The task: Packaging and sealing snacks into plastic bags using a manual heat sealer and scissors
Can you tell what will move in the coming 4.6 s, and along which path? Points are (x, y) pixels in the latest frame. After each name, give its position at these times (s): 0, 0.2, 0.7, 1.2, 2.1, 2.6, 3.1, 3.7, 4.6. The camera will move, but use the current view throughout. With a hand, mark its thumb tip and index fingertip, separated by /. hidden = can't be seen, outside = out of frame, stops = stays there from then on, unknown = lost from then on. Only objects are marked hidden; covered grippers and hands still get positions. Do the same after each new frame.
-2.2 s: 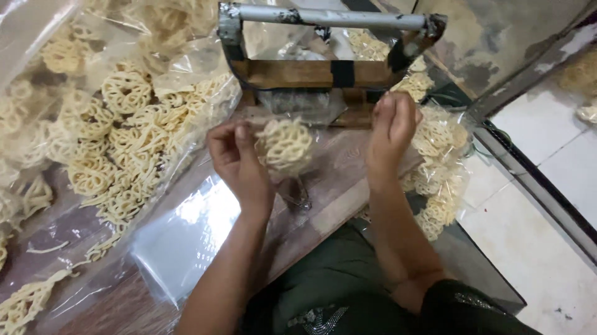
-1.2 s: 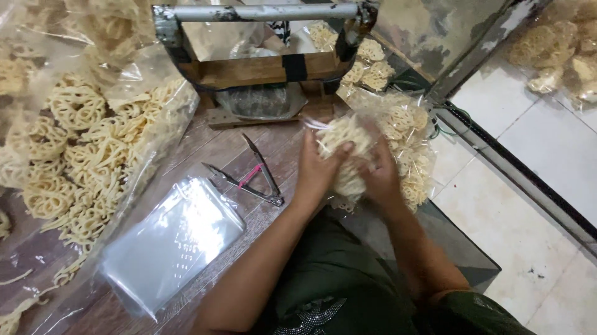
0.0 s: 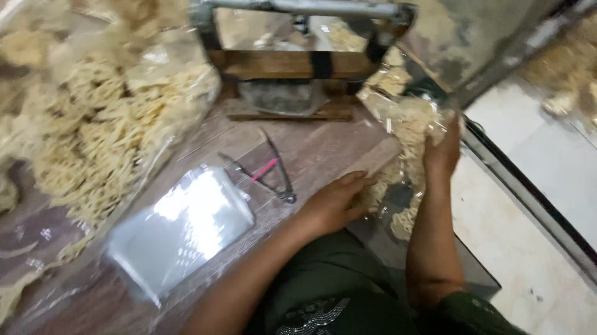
clear bag of round lattice crackers: (419, 126) (416, 139) hidden hidden hidden hidden hidden hidden hidden
metal tongs with pink band: (265, 170) (265, 170) (265, 170) (265, 170) (265, 170) (211, 146) (117, 98) (139, 104) (136, 165)
small clear plastic snack bag: (180, 231) (180, 231) (200, 218) (173, 203) (147, 215) outside (63, 200) (81, 198) (81, 188)
left hand: (369, 207)/(381, 180) (291, 196)/(287, 171) (193, 215)/(175, 195) (86, 205)/(130, 221) (90, 226)/(91, 214) outside (30, 183)/(20, 170) (44, 185)/(42, 182) (33, 188)/(22, 178)
right hand: (429, 131)/(459, 107) (369, 127)/(366, 119) (205, 174)/(206, 172) (200, 148)/(199, 153) (234, 204)/(257, 140) (216, 169)/(198, 117) (133, 103)/(120, 70) (160, 127)/(141, 86) (153, 182)/(131, 157)

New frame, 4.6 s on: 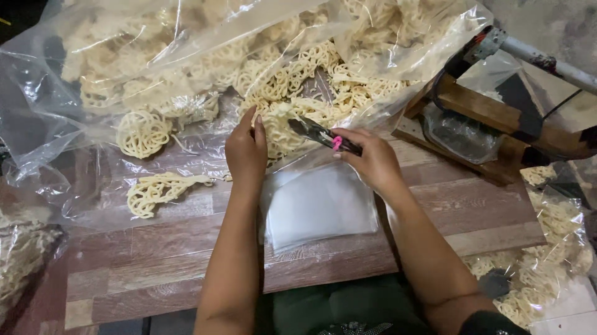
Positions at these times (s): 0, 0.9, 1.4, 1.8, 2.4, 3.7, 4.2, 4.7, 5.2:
metal tongs with pink band: (328, 139) (320, 142) (311, 140) (310, 132) (317, 124) (341, 117) (325, 120) (346, 120) (328, 129)
small clear plastic snack bag: (272, 135) (276, 138) (272, 135) (264, 133) (262, 133) (249, 139) (251, 139) (244, 138) (267, 126)
left hand: (259, 120)/(255, 109) (269, 127)/(269, 108) (266, 123)/(256, 99) (247, 122)/(235, 97) (248, 124)/(235, 99) (245, 120)/(241, 102) (248, 117)/(244, 100) (242, 119)/(247, 108) (281, 131)/(284, 111)
right hand: (338, 159)/(334, 131) (336, 161)/(327, 138) (319, 159)/(317, 133) (319, 154)/(317, 127) (318, 152)/(321, 125) (355, 130)/(349, 110) (340, 133)/(331, 110) (362, 139)/(354, 117) (346, 144)/(337, 126)

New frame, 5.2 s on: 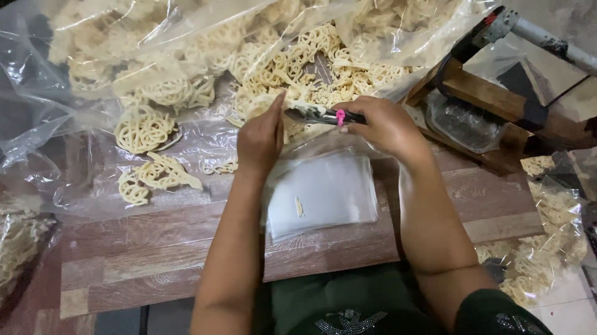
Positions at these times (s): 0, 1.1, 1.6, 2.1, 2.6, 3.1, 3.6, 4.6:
metal tongs with pink band: (328, 115) (277, 116) (320, 88) (323, 84) (316, 99) (329, 94) (309, 122) (320, 110)
small clear plastic snack bag: (266, 112) (214, 96) (224, 103) (243, 110) (253, 95) (252, 99) (230, 114) (229, 120)
left hand: (281, 116)/(284, 96) (168, 66)/(167, 39) (193, 70)/(197, 46) (211, 72)/(220, 52) (235, 73)/(238, 47) (291, 98)/(297, 72) (190, 67)/(190, 41) (212, 113)/(213, 97)
right hand: (347, 131)/(338, 112) (285, 93)/(292, 120) (328, 111)/(327, 84) (345, 102)/(332, 80) (333, 113)/(323, 87) (345, 112)/(337, 92) (333, 133)/(316, 107) (340, 123)/(331, 102)

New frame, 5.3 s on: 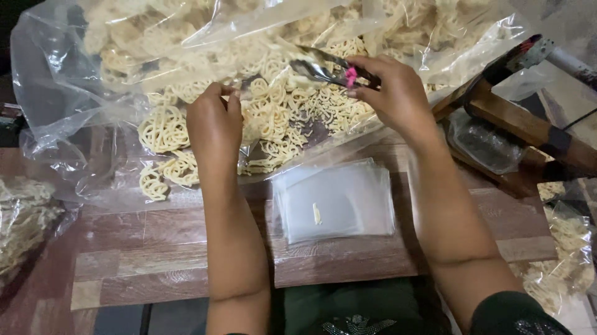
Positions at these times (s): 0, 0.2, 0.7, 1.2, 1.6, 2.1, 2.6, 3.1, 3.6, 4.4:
metal tongs with pink band: (339, 73) (305, 65) (294, 84) (333, 86) (313, 99) (344, 98) (321, 127) (336, 85) (364, 76) (341, 94)
small clear plastic snack bag: (256, 119) (257, 118) (253, 115) (245, 113) (223, 115) (233, 119) (238, 122) (268, 124) (262, 116) (264, 110)
left hand: (232, 98)/(234, 96) (233, 85)/(240, 87) (217, 85)/(221, 81) (210, 90)/(217, 88) (182, 100)/(195, 100) (194, 91)/(209, 90) (196, 88)/(209, 85) (246, 84)/(260, 97) (231, 83)/(244, 77) (231, 82)/(246, 77)
right hand: (351, 97)/(346, 63) (320, 88)/(317, 45) (316, 110)/(305, 73) (350, 113)/(346, 72) (324, 122)/(322, 94) (355, 114)/(352, 91) (343, 142)/(331, 124) (347, 109)/(344, 73) (370, 103)/(382, 63) (344, 122)/(351, 107)

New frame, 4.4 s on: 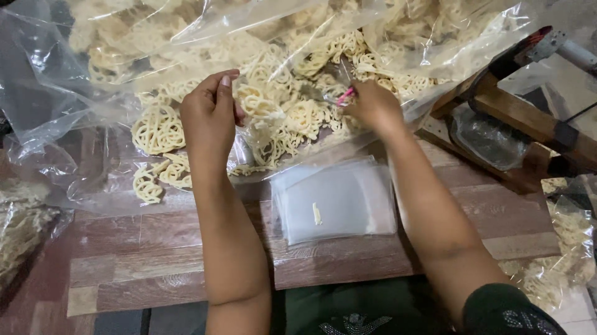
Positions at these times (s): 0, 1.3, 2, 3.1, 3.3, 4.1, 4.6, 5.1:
metal tongs with pink band: (340, 89) (343, 81) (342, 84) (338, 92) (339, 82) (378, 134) (465, 191) (480, 197)
small clear plastic snack bag: (259, 110) (248, 111) (253, 113) (239, 112) (252, 112) (255, 104) (414, 129) (470, 196)
left hand: (224, 81)/(239, 75) (213, 80)/(225, 72) (218, 82)/(234, 80) (203, 79)/(216, 71) (215, 80)/(227, 73) (214, 72)/(227, 63) (395, 86)/(410, 48) (462, 218)/(474, 166)
right hand: (343, 119)/(350, 103) (361, 113)/(357, 66) (357, 105)/(352, 78) (353, 111)/(346, 93) (355, 99)/(349, 78) (383, 167)/(394, 125) (440, 194)/(490, 144) (477, 186)/(489, 180)

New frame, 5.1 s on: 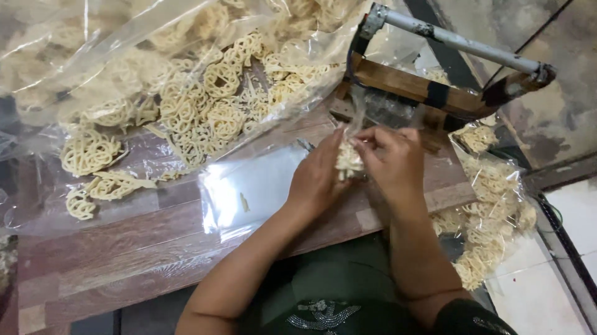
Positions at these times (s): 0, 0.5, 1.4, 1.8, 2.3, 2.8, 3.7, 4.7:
small clear plastic snack bag: (350, 156) (344, 189) (369, 160) (386, 132) (422, 90) (429, 90) (453, 160) (556, 181)
left hand: (353, 178)/(340, 129) (352, 195)/(339, 175) (349, 123)/(355, 106) (368, 116)/(379, 108) (402, 41)/(401, 44) (405, 44)/(400, 50) (404, 128)/(403, 131) (454, 181)/(442, 150)
right hand: (355, 146)/(362, 139) (373, 157)/(386, 162) (402, 133)/(400, 118) (426, 127)/(428, 123) (479, 66)/(473, 71) (479, 72)/(476, 78) (463, 171)/(484, 164) (544, 189)/(592, 180)

